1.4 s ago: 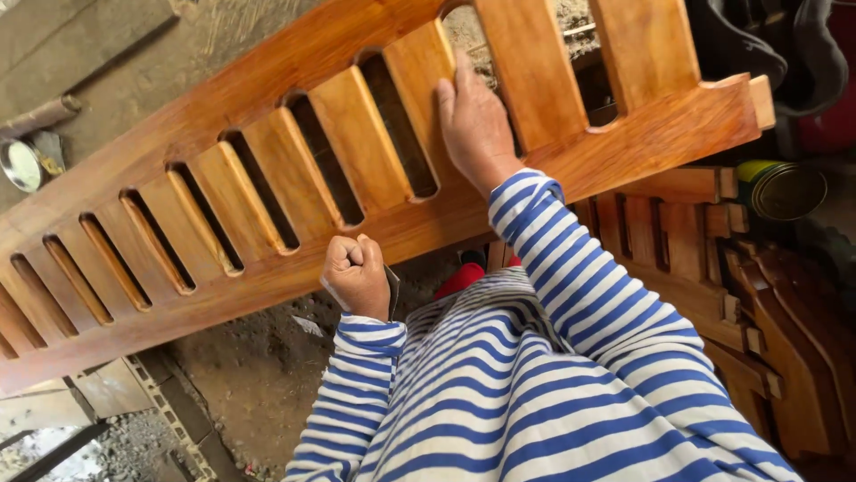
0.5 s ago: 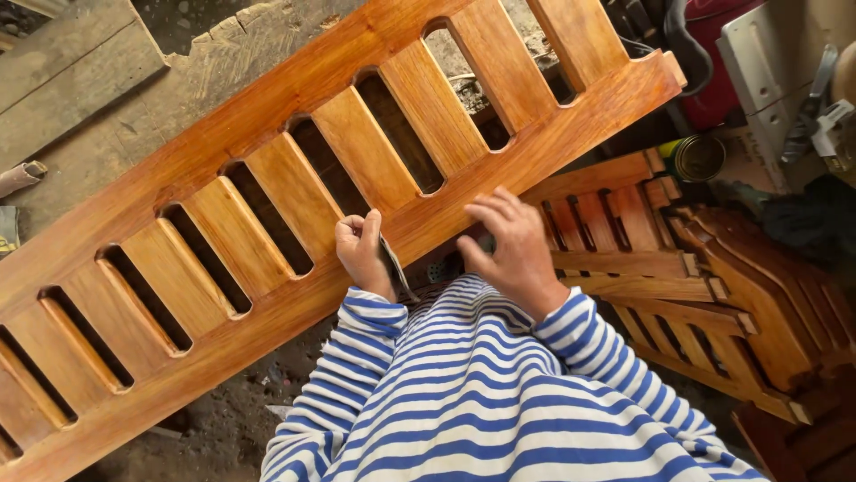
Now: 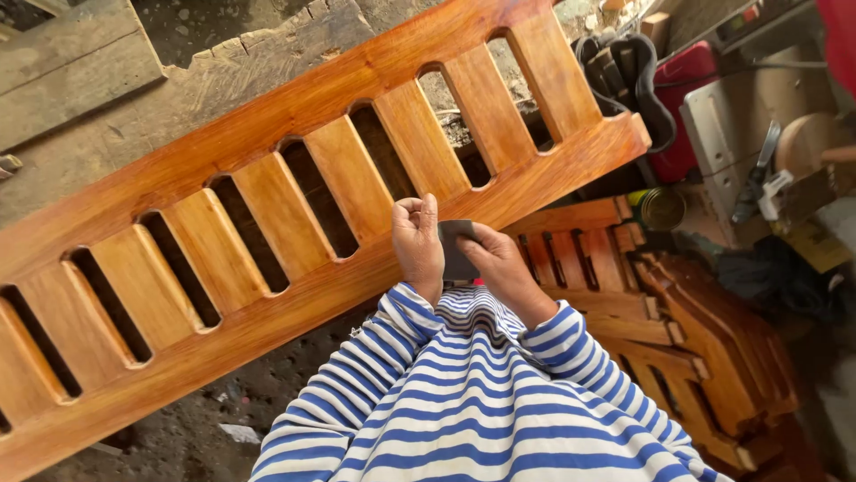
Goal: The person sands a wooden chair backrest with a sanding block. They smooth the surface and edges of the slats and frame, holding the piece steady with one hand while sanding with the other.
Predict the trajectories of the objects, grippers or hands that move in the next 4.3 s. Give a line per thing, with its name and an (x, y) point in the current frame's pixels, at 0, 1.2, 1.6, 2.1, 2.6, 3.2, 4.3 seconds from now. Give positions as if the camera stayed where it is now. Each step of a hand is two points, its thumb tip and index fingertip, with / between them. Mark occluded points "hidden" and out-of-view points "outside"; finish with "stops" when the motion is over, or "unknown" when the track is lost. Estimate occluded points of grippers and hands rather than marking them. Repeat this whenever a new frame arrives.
gray sandpaper piece: (456, 249) (552, 73) (551, 83) (446, 147) (431, 151) (431, 152) (543, 129)
left hand: (429, 196)/(425, 207) (361, 173)/(327, 162) (364, 167)/(333, 159) (427, 146)/(425, 152) (410, 150)/(418, 168) (409, 151)/(417, 172) (528, 120)/(528, 121)
right hand: (456, 238)/(448, 226) (536, 58)/(559, 34) (548, 59)/(552, 48) (476, 69)/(480, 73) (491, 41)/(494, 1) (507, 32)/(496, 11) (544, 133)/(547, 127)

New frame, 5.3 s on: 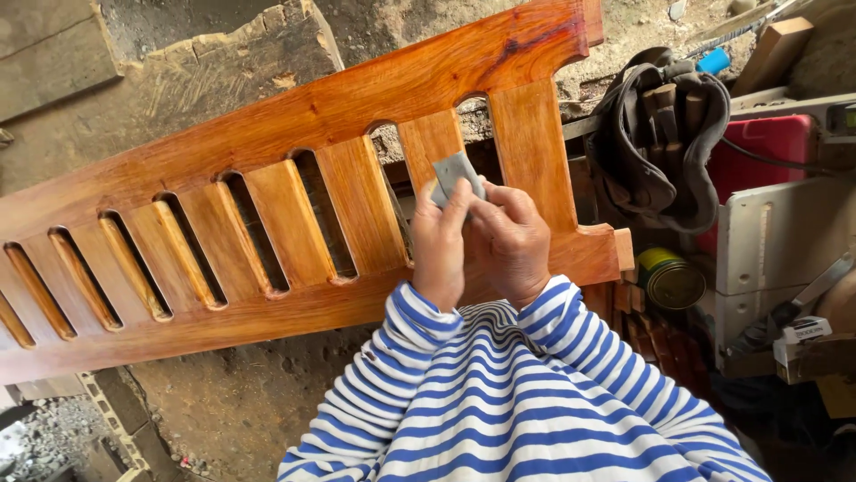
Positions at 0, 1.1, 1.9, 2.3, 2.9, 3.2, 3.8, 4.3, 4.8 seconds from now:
gray sandpaper piece: (457, 179) (445, 83) (463, 80) (443, 82) (443, 84) (463, 74) (466, 67) (436, 69) (450, 105)
left hand: (464, 186)/(464, 178) (467, 91)/(443, 89) (477, 86)/(465, 84) (457, 82)/(450, 80) (460, 90)/(449, 84) (485, 80)/(479, 72) (482, 79)/(477, 68) (461, 42)/(449, 43) (435, 94)/(455, 100)
right hand: (477, 215)/(466, 205) (534, 148)/(562, 138) (532, 146)/(564, 139) (532, 143)/(567, 135) stops

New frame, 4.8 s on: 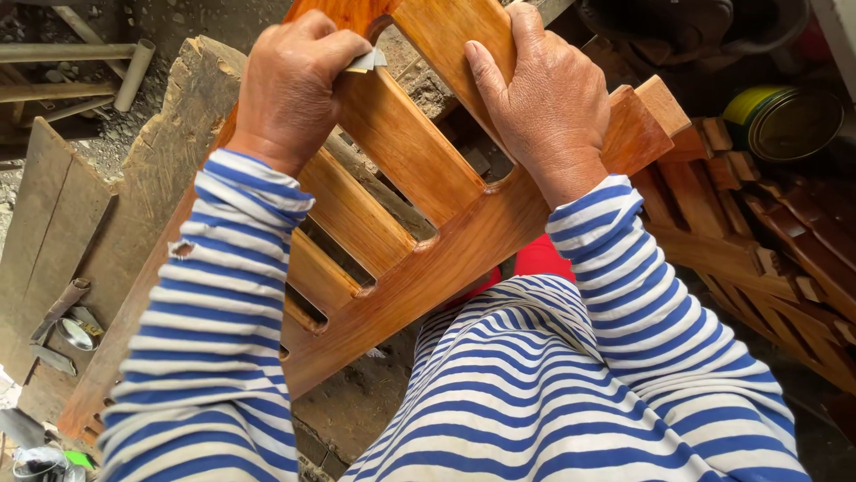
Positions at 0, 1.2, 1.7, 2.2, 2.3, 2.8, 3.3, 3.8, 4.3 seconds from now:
gray sandpaper piece: (364, 60) (342, 30) (331, 30) (261, 3) (238, 31) (412, 204) (433, 213) (426, 35) (405, 6)
left hand: (342, 59)/(363, 52) (373, 35)/(350, 38) (372, 38)/(350, 40) outside (233, 1)/(237, 22) (379, 193)/(399, 185) (391, 229)/(425, 224) (306, 266)/(287, 267) (313, 260)/(292, 261)
right hand: (473, 45)/(516, 5) (476, 44)/(522, 17) (474, 46)/(520, 17) (475, 48)/(519, 17) (478, 47)/(518, 13) (442, 189)/(433, 148) (426, 217)/(419, 193) (412, 36)/(403, 16) (407, 31)/outside

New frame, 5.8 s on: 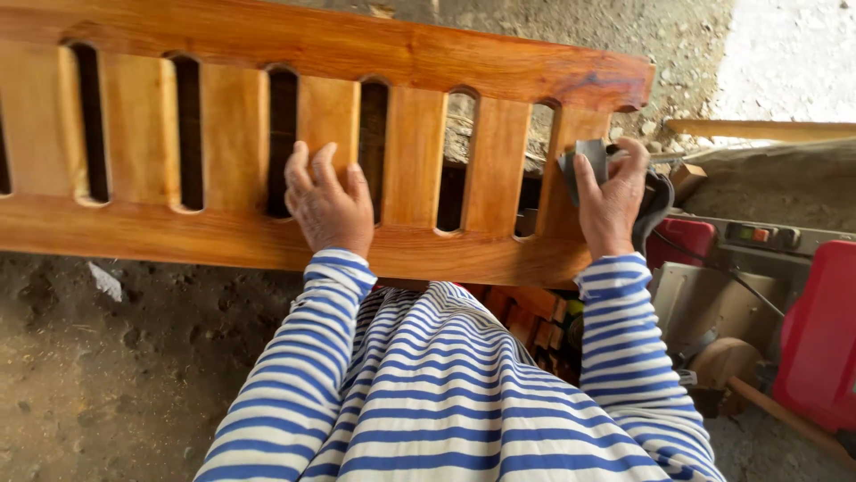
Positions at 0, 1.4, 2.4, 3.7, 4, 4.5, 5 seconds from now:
gray sandpaper piece: (586, 167) (570, 202) (592, 177) (580, 187) (549, 216) (560, 142) (560, 118)
right hand: (578, 160)/(621, 142) (588, 193)/(596, 175) (588, 189)/(602, 164) (580, 207)/(579, 178) (556, 235)/(557, 207) (566, 165)/(570, 140) (564, 149)/(567, 125)

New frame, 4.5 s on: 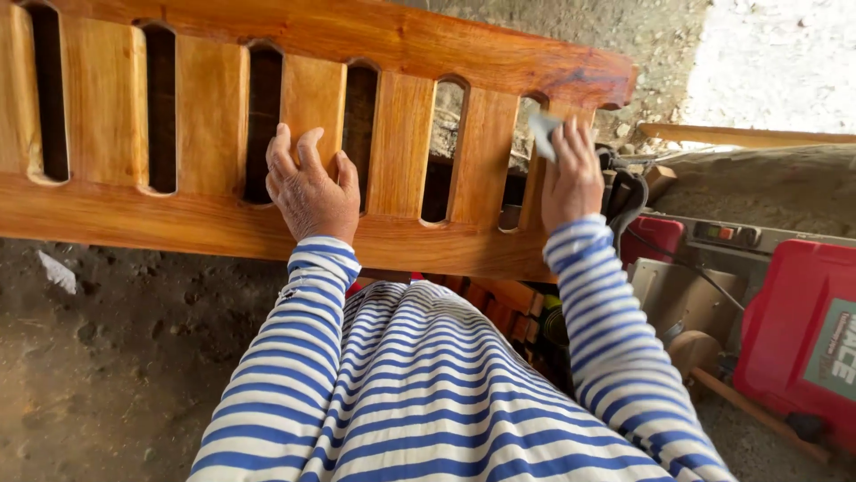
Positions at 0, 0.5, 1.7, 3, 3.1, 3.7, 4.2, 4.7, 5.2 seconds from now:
gray sandpaper piece: (546, 135) (546, 111) (553, 108) (559, 112) (554, 154) (587, 112) (580, 146) (590, 203) (566, 191)
right hand: (551, 159)/(556, 133) (550, 143)/(553, 119) (557, 137)/(560, 112) (562, 141)/(566, 114) (558, 176)/(564, 150) (584, 136)/(591, 116) (575, 172)/(583, 152) (594, 215)/(594, 205) (567, 220)/(563, 194)

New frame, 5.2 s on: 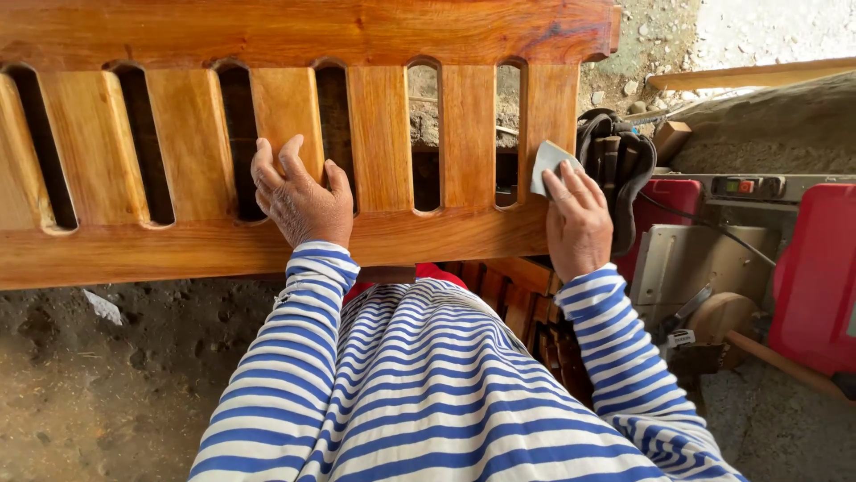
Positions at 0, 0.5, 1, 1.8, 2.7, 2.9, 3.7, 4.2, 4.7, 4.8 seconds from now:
gray sandpaper piece: (552, 169) (548, 76) (546, 103) (554, 61) (563, 168) (566, 152) (532, 178) (530, 99) (529, 145) (533, 102)
right hand: (558, 198)/(549, 173) (544, 99)/(540, 96) (543, 124)/(538, 112) (547, 85)/(543, 69) (562, 178)/(562, 157) (566, 160)/(569, 137) (510, 195)/(510, 176) (517, 121)/(513, 112) (522, 160)/(517, 155) (524, 119)/(520, 118)

